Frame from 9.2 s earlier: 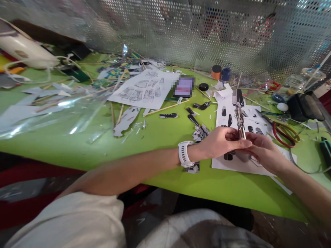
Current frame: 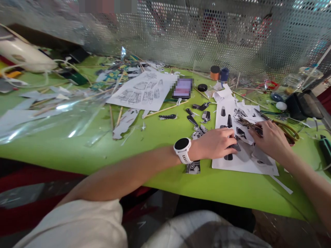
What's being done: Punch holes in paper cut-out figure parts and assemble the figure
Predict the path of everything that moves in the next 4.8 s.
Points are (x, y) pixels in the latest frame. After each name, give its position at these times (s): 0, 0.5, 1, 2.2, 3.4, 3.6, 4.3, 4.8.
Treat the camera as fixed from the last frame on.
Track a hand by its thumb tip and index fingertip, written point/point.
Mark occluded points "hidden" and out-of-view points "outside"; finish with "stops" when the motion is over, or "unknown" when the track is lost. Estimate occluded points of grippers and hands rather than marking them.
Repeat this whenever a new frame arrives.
metal hole punch pliers: (253, 127) (262, 121) (263, 129) (254, 132) (255, 132) (254, 133) (255, 136) (256, 137)
black striped paper cut-out part: (235, 146) (230, 136) (231, 113) (234, 124) (233, 123) (232, 124) (234, 127) (234, 129)
left hand: (238, 152)/(233, 146) (235, 138)/(240, 140) (229, 118)/(230, 111) (236, 126)/(238, 122) (239, 129)/(242, 124) (240, 130)/(242, 125) (241, 134)/(245, 129) (248, 141)/(246, 126)
right hand: (249, 129)/(254, 127) (263, 117)/(260, 125) (263, 119)/(257, 131) (258, 125)/(263, 143) (262, 125)/(263, 147) (261, 125)/(260, 146) unknown

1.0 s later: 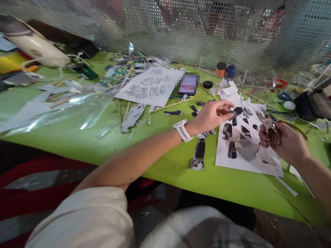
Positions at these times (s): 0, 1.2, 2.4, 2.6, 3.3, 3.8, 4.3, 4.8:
metal hole punch pliers: (270, 128) (259, 131) (261, 132) (260, 133) (261, 135) (261, 137) (259, 144) (256, 140)
black striped paper cut-out part: (236, 111) (239, 123) (238, 121) (237, 123) (239, 126) (239, 128) (237, 136) (240, 133)
left hand: (234, 116)/(235, 109) (241, 124)/(243, 121) (245, 127)/(247, 122) (245, 129)/(247, 124) (246, 132)/(250, 128) (253, 140)/(252, 125) (257, 147)/(243, 147) (252, 144)/(245, 139)
right hand: (269, 118)/(262, 131) (264, 125)/(268, 143) (268, 124)/(268, 147) (267, 124)/(265, 146) unknown

